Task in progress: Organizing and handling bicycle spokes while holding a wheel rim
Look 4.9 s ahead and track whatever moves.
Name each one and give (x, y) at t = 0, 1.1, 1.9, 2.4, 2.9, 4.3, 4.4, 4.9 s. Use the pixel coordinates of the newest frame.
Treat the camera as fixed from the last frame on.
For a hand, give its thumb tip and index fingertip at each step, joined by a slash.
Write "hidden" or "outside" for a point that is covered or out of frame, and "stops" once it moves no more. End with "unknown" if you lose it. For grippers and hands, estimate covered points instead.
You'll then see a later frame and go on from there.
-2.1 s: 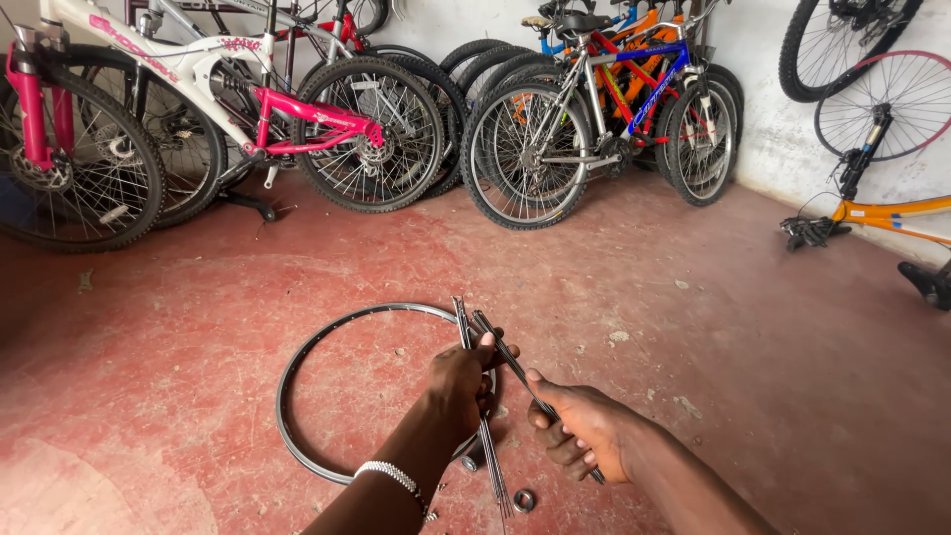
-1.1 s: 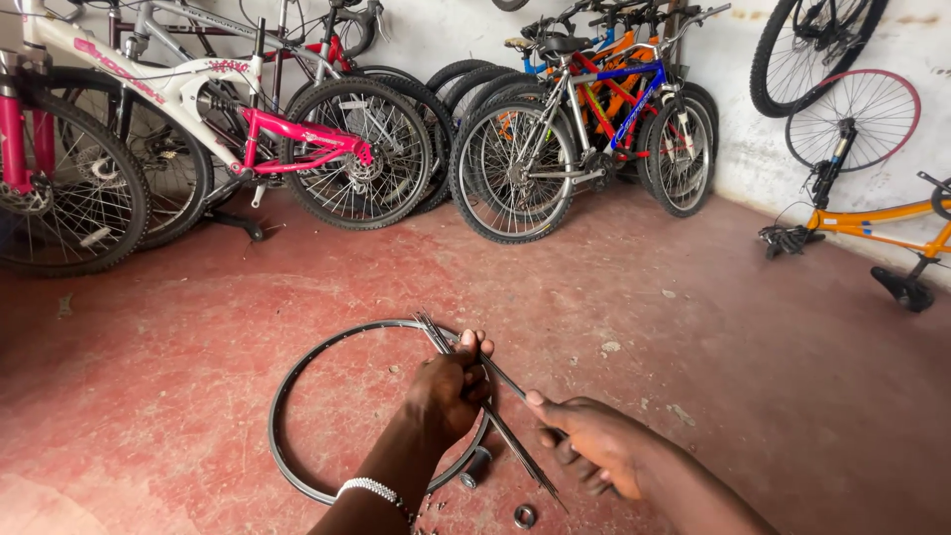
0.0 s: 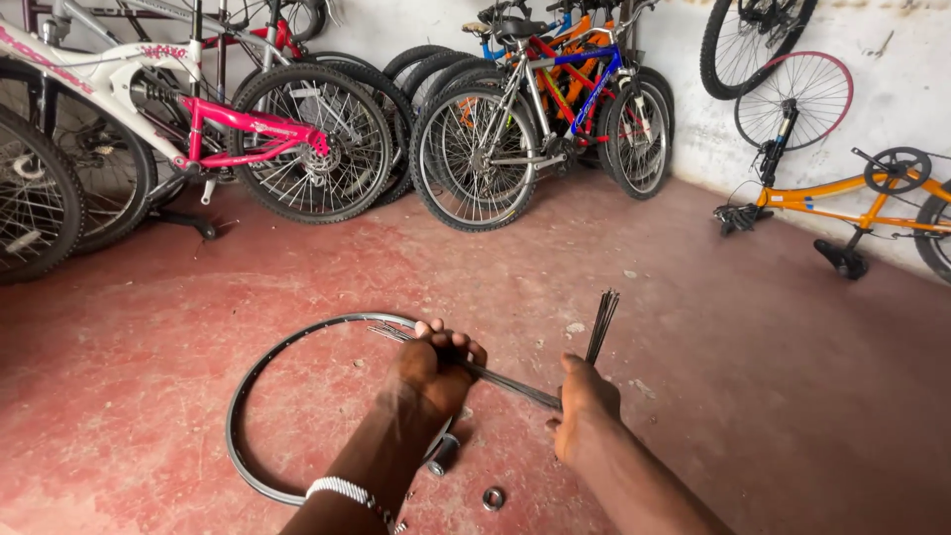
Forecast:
bundle of metal bicycle spokes: (468, 367) (447, 361) (426, 411) (406, 404) (413, 395) (460, 383) (462, 384) (452, 387)
bundle of metal bicycle spokes: (588, 369) (542, 363) (559, 359) (556, 369) (527, 394) (507, 389) (505, 388) (489, 390)
left hand: (430, 323)/(435, 327) (429, 333)/(448, 335) (423, 367)/(443, 374) (409, 349)/(424, 365) (431, 339)/(432, 348) (453, 326)/(474, 324) (449, 322)/(475, 322) (432, 329)/(455, 339)
right hand: (573, 354)/(566, 374) (525, 368)/(527, 393) (543, 383)/(549, 401) (544, 391)/(545, 407) (517, 407)/(522, 429) (503, 365)/(517, 416) (501, 364)/(515, 412) (490, 383)/(500, 431)

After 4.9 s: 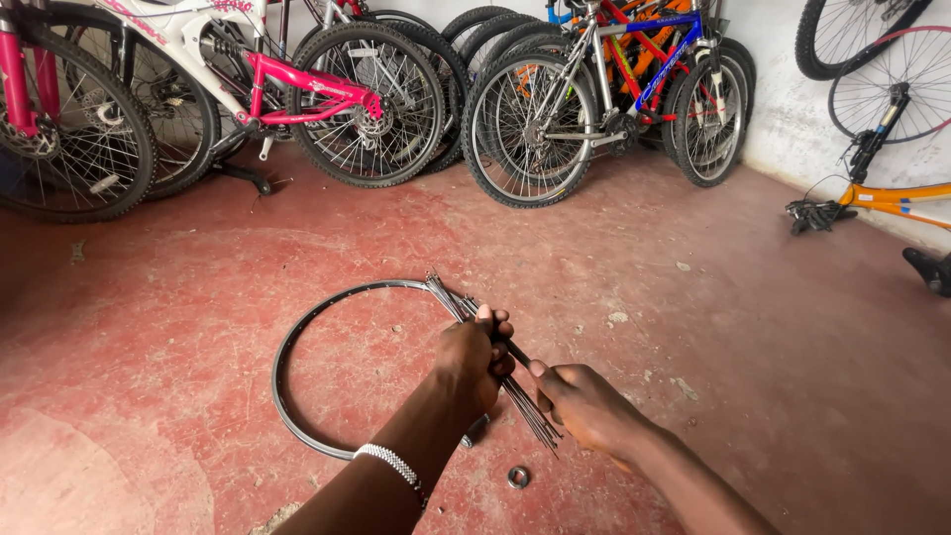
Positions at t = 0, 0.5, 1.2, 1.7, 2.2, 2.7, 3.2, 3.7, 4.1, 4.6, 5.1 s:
bundle of metal bicycle spokes: (495, 363) (470, 333) (456, 329) (467, 341) (482, 353) (488, 356) (501, 358) (497, 368) (471, 362) (402, 345) (449, 376)
bundle of metal bicycle spokes: (535, 370) (522, 348) (539, 356) (549, 359) (546, 372) (548, 371) (547, 358) (555, 346) (566, 356) (619, 367) (606, 359)
left hand: (478, 302)/(502, 315) (450, 282)/(473, 285) (434, 279)/(453, 287) (426, 293)/(450, 299) (449, 304)/(466, 310) (459, 302)/(474, 309) (488, 317)/(503, 315) (494, 335)/(508, 334) (463, 326)/(486, 331) (404, 353)/(396, 350) (465, 324)/(463, 334)
right hand: (536, 363)/(544, 412) (526, 352)/(539, 394) (548, 356)/(563, 397) (560, 356)/(567, 394) (549, 378)/(575, 427) (548, 378)/(569, 424) (530, 383)/(544, 400) (541, 384)/(544, 388) (558, 393)/(561, 398) (608, 405)/(617, 407) (590, 405)/(600, 400)

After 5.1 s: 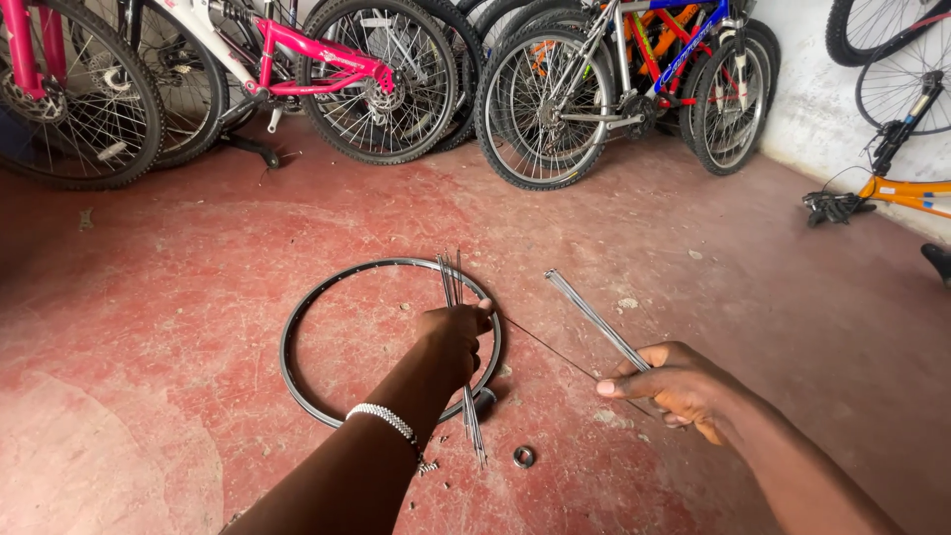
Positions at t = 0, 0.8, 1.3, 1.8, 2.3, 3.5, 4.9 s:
bundle of metal bicycle spokes: (462, 358) (491, 351) (498, 349) (500, 344) (486, 347) (465, 326) (472, 339)
bundle of metal bicycle spokes: (624, 348) (577, 336) (578, 338) (582, 337) (586, 345) (586, 343) (581, 351)
left hand: (480, 308)/(478, 318) (510, 300)/(518, 317) (513, 312)/(517, 315) (521, 312)/(526, 315) (500, 300)/(504, 300) (467, 282)/(475, 279) (479, 294)/(487, 290)
right hand: (605, 393)/(615, 388) (561, 354)/(557, 381) (556, 355)/(564, 386) (562, 348)/(567, 382) (571, 354)/(576, 385) (571, 357)/(589, 400) (579, 355)/(592, 394)

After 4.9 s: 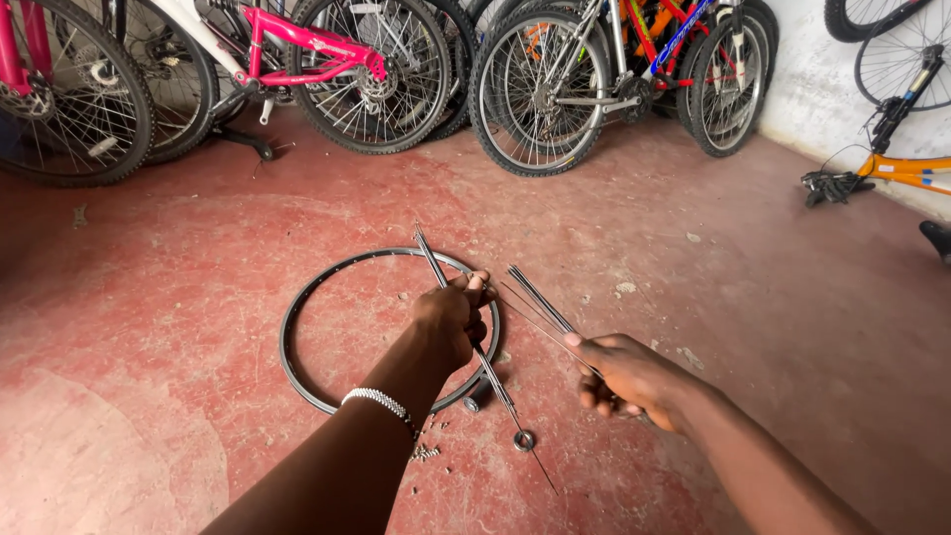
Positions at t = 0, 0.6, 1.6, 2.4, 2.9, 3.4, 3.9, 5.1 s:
bundle of metal bicycle spokes: (467, 327) (465, 333) (383, 290) (450, 327) (453, 314) (452, 307) (463, 310) (429, 294)
bundle of metal bicycle spokes: (575, 336) (550, 347) (620, 349) (607, 357) (571, 336) (565, 335) (558, 345) (579, 338)
left hand: (472, 282)/(480, 277) (467, 284)/(481, 299) (356, 269)/(381, 262) (462, 276)/(470, 293) (467, 270)/(470, 279) (467, 266)/(470, 272) (474, 267)/(482, 272) (428, 254)/(440, 247)
right hand: (573, 339)/(587, 378) (540, 352)/(568, 387) (605, 369)/(606, 370) (589, 373)/(585, 381) (561, 341)/(550, 364) (545, 346)/(540, 372) (533, 341)/(539, 376) (562, 339)/(572, 375)

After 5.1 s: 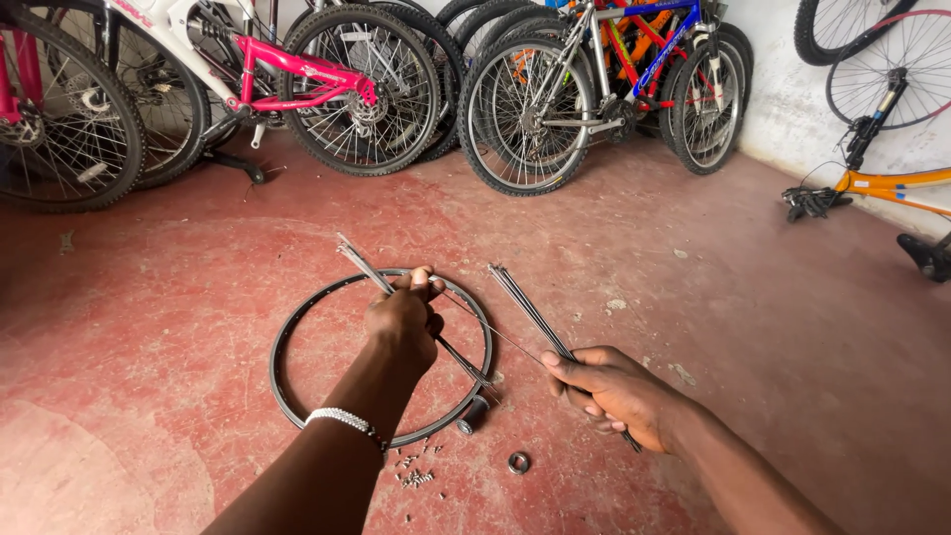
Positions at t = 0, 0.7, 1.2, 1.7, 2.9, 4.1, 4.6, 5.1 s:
bundle of metal bicycle spokes: (416, 315) (443, 330) (456, 338) (450, 337) (453, 384) (449, 350) (429, 342) (427, 337)
bundle of metal bicycle spokes: (565, 357) (543, 371) (552, 368) (565, 356) (631, 328) (566, 356) (563, 351) (575, 354)
left hand: (414, 276)/(425, 269) (458, 282)/(464, 284) (436, 306)/(450, 300) (422, 308)/(433, 300) (470, 333)/(478, 338) (465, 296)/(467, 308) (436, 294)/(448, 313) (431, 297)/(434, 305)
right hand: (548, 358)/(559, 394) (528, 363)/(550, 405) (504, 398)/(514, 388) (538, 366)/(542, 385) (602, 320)/(594, 322) (540, 361)/(539, 381) (535, 362)/(545, 389) (556, 356)/(555, 385)

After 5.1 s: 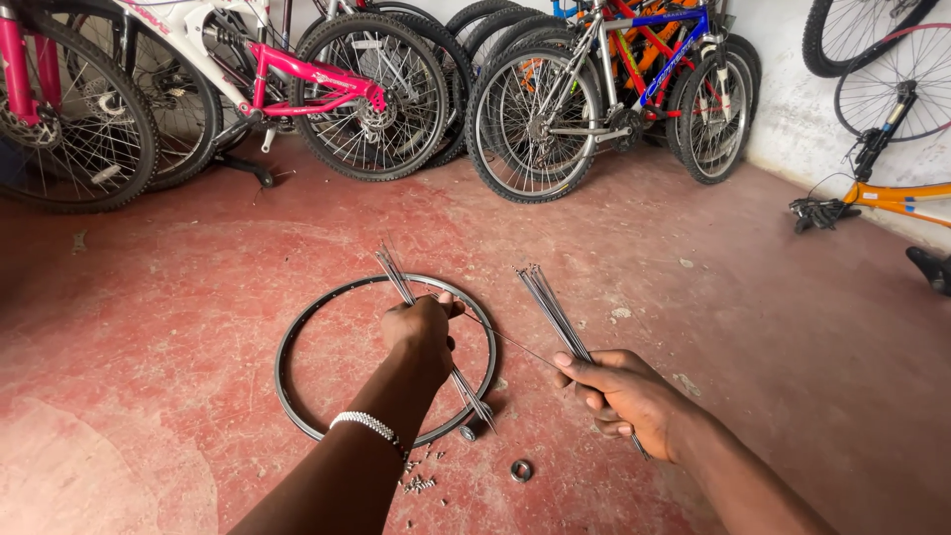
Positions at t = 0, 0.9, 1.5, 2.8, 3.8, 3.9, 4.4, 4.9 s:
bundle of metal bicycle spokes: (434, 339) (443, 358) (460, 374) (477, 363) (454, 369) (458, 371) (444, 359) (452, 367)
bundle of metal bicycle spokes: (581, 358) (594, 367) (561, 389) (556, 387) (598, 361) (597, 361) (588, 370) (573, 361)
left hand: (439, 299)/(441, 307) (457, 307)/(465, 320) (487, 325)/(494, 336) (463, 333)/(476, 325) (444, 337)/(464, 328) (440, 334)/(457, 328) (448, 308)/(456, 319) (451, 326)/(464, 337)
right hand: (562, 360)/(561, 389) (577, 358)/(581, 404) (540, 379)/(546, 420) (512, 409)/(532, 412) (573, 368)/(575, 386) (574, 368)/(575, 385) (566, 385)/(565, 392) (560, 370)/(547, 376)

